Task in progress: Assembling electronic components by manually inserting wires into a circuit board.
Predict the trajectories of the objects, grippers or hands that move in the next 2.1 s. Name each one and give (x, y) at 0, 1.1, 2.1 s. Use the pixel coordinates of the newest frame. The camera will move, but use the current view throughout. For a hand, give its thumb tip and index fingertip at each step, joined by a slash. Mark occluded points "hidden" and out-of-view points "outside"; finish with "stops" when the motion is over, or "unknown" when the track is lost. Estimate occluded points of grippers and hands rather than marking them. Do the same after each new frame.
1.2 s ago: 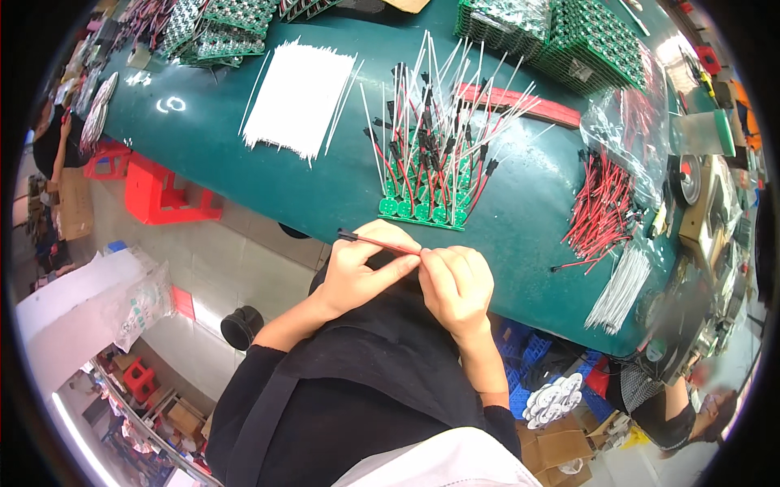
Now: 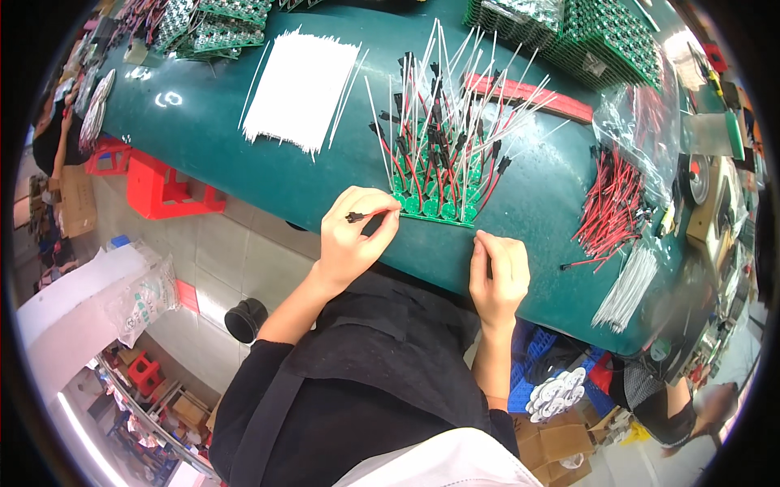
left hand: (392, 209)/(392, 204) (375, 192)/(360, 192) (321, 158)/(309, 161)
right hand: (481, 242)/(484, 234) (599, 266)/(602, 266) (619, 297)/(622, 298)

